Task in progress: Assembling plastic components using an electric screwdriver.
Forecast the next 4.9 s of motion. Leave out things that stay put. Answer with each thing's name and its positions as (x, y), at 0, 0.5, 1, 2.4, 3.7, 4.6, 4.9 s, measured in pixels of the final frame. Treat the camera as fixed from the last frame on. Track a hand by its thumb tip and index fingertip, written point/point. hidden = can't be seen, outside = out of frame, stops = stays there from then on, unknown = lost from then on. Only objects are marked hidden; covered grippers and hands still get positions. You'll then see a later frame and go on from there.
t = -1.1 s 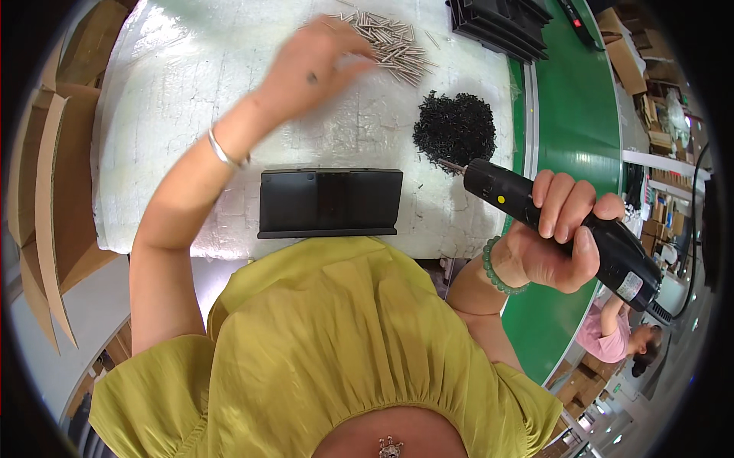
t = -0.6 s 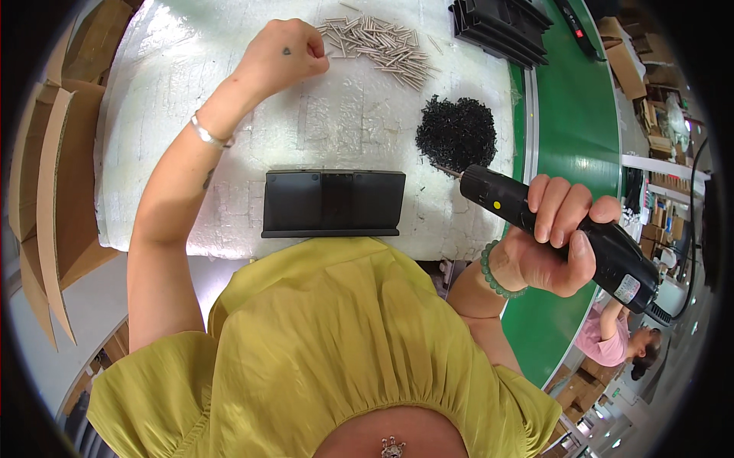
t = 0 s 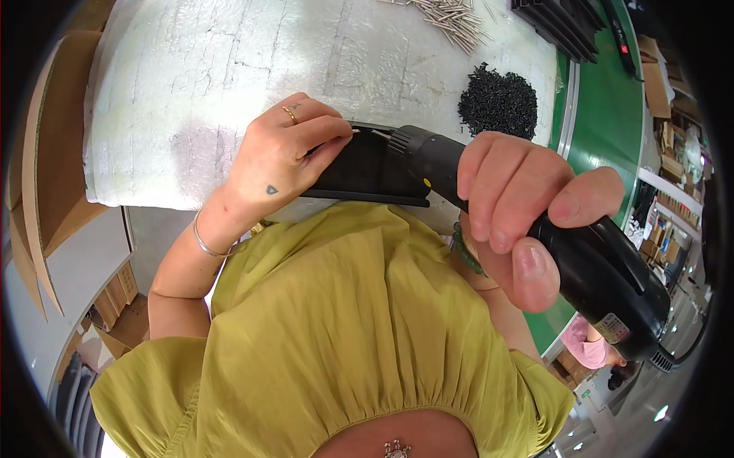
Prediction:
black electric screwdriver: (537, 223) (522, 206) (499, 207) (589, 282) (596, 270) (592, 254) (586, 258)
silver metal pin: (354, 131) (355, 128) (348, 132) hidden (370, 155) stops
left hand: (338, 137)/(344, 131) (338, 144)/(350, 133) (343, 155)/(353, 145) (443, 173)/(449, 159) outside (339, 7)/(353, 3) (325, 14)/(330, 14)
right hand: (517, 256)/(574, 213) (494, 238)/(545, 186) (423, 228)/(484, 172) (604, 332)/(644, 302) (591, 292)/(627, 265) (583, 272)/(622, 239) (577, 273)/(617, 241)

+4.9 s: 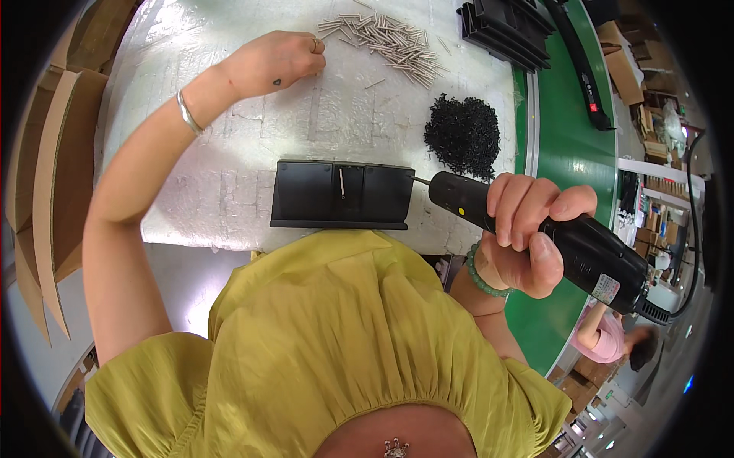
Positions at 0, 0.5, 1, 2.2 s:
black electric screwdriver: (541, 231) (516, 227) (479, 208) (505, 196)
left hand: (304, 67)/(308, 67) (337, 160)/(344, 149) (335, 177)/(338, 171) (350, 197)/(357, 172)
right hand: (536, 247)/(568, 209) (531, 254)/(559, 209) (472, 234)/(496, 177) (502, 220)/(527, 160)

